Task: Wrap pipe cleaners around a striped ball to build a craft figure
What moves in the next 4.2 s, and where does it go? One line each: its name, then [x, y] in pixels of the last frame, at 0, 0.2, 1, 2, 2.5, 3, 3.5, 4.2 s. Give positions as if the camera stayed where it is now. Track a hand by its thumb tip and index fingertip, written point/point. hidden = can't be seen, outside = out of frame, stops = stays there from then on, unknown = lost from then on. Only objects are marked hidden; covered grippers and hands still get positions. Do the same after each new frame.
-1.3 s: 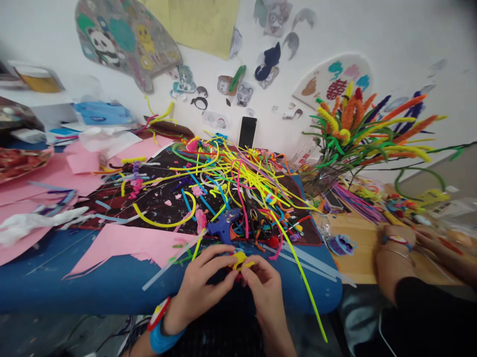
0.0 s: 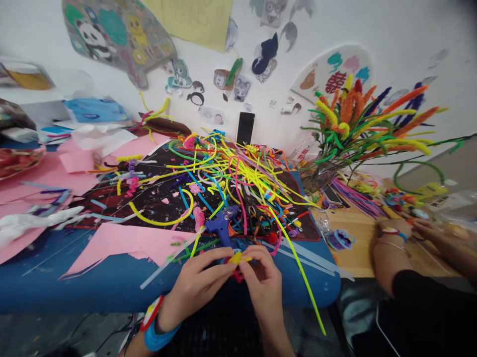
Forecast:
blue striped ball craft with yellow and pink pipe cleaners: [237, 264] [238, 264] [237, 261] [239, 258] [237, 255] [242, 259] [244, 260] [244, 274]
left hand: [227, 268]/[236, 268] [222, 273]/[236, 269] [242, 265]/[241, 273] [246, 266]/[248, 265] [244, 266]/[246, 261] [249, 269]/[251, 267] [252, 269]/[254, 270] [224, 260]/[223, 251]
right hand: [241, 261]/[242, 264] [244, 260]/[245, 265] [252, 271]/[250, 274] [255, 258]/[256, 258] [255, 262]/[251, 253] [256, 261]/[253, 267] [257, 258]/[253, 273] [259, 267]/[251, 272]

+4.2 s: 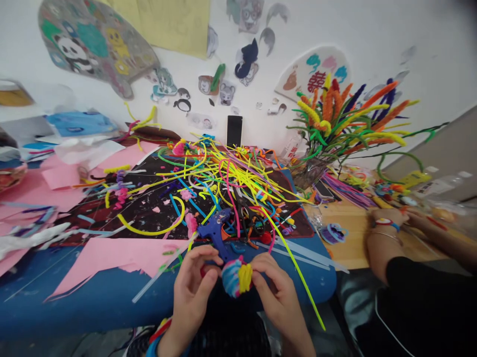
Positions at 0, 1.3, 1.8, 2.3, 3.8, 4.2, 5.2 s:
blue striped ball craft with yellow and pink pipe cleaners: [237, 278] [231, 268] [230, 270] [230, 270] [226, 269] [226, 283] [234, 271]
left hand: [215, 266]/[215, 256] [226, 271]/[233, 270] [229, 270]/[231, 275] [230, 268]/[231, 274] [221, 260]/[222, 264] [228, 271]/[224, 283] [223, 263]/[228, 254]
right hand: [252, 269]/[244, 276] [235, 265]/[230, 271] [234, 266]/[229, 272] [233, 268]/[233, 268] [229, 271]/[229, 280] [232, 283]/[231, 290] [243, 262]/[238, 274]

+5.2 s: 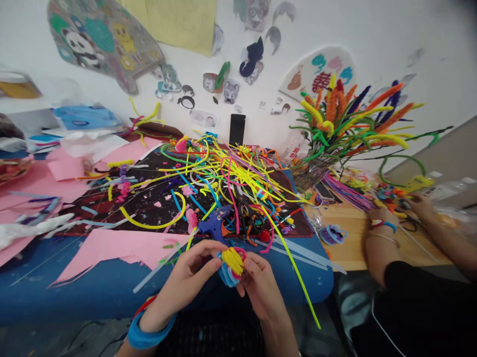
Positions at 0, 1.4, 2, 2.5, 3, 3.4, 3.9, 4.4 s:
blue striped ball craft with yellow and pink pipe cleaners: [232, 266] [224, 282] [221, 290] [231, 267] [230, 285] [233, 275] [234, 273] [232, 268]
left hand: [221, 257]/[227, 249] [221, 259]/[223, 267] [221, 271]/[210, 291] [219, 264]/[220, 245] [231, 291]/[235, 282] [235, 284]/[228, 285] [238, 283]/[230, 290] [227, 265]/[230, 270]
right hand: [241, 257]/[236, 269] [233, 270]/[230, 281] [225, 294]/[221, 292] [235, 273]/[228, 273] [235, 278]/[229, 280] [231, 261]/[232, 273] [233, 257]/[235, 273] [234, 260]/[231, 265]

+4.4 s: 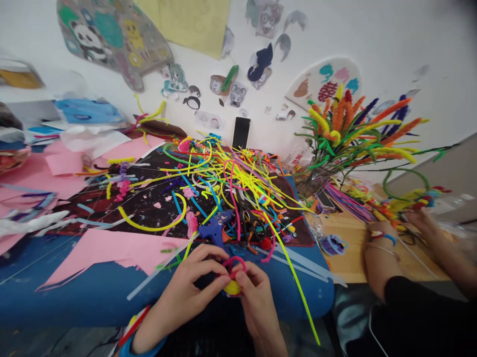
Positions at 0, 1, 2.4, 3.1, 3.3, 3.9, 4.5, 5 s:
blue striped ball craft with yellow and pink pipe cleaners: [233, 279] [234, 267] [226, 280] [223, 279] [223, 281] [224, 281] [222, 278] [241, 258]
left hand: [228, 275]/[230, 281] [222, 259]/[225, 255] [227, 260]/[223, 269] [228, 259]/[226, 268] [227, 259]/[225, 269] [228, 261]/[227, 269] [224, 255]/[225, 266] [231, 268]/[230, 274]
right hand: [235, 270]/[232, 275] [241, 270]/[229, 265] [235, 272]/[233, 274] [234, 274]/[232, 275] [235, 280]/[232, 275] [234, 277]/[234, 279] [234, 278]/[228, 276] [251, 266]/[246, 266]

